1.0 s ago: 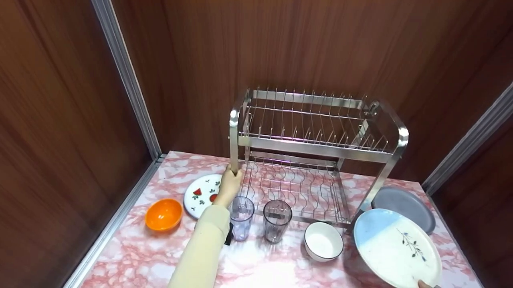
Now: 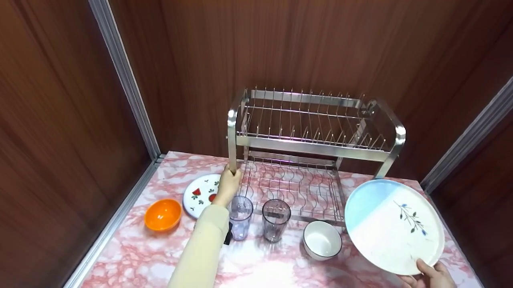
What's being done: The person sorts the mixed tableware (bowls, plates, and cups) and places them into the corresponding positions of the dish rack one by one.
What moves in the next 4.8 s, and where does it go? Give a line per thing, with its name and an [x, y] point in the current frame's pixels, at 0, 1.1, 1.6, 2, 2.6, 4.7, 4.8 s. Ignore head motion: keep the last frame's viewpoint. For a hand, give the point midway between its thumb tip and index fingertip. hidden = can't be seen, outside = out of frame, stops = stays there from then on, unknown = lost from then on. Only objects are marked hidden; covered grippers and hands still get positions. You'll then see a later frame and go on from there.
blue and white plate with leaf sprig: [394, 227] [376, 207] [376, 193] [382, 174] [384, 153] [389, 99] [392, 97]
right hand: [423, 254] [408, 229] [407, 215] [416, 198] [421, 173] [419, 111] [419, 110]

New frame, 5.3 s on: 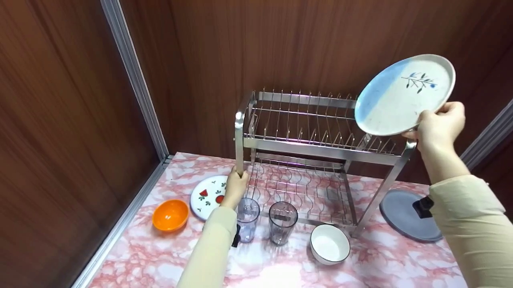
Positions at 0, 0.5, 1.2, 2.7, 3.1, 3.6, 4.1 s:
blue and white plate with leaf sprig: [404, 95] [396, 97] [386, 100] [386, 108] stops

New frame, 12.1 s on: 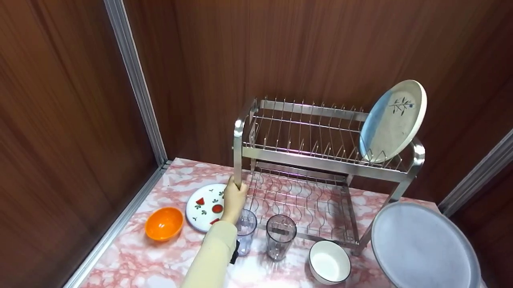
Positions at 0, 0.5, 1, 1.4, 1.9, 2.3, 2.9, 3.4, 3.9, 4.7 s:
gray plate: [425, 250] [414, 235] [397, 214] [380, 194] [365, 169] [355, 152] [357, 130] [370, 118] [382, 109] [385, 102]

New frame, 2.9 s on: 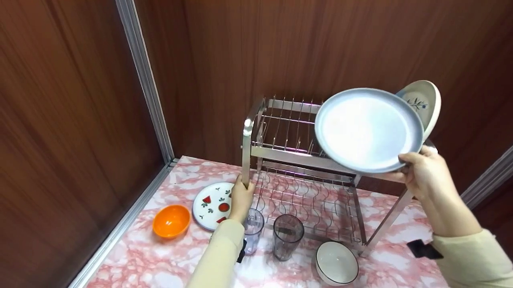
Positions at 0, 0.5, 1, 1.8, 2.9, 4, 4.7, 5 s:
gray plate: [369, 130] [383, 118] [394, 110] [398, 103] [391, 111] [384, 121] stops
right hand: [404, 147] [421, 133] [434, 124] [439, 111] [423, 102] [416, 112] [411, 121] [420, 135]

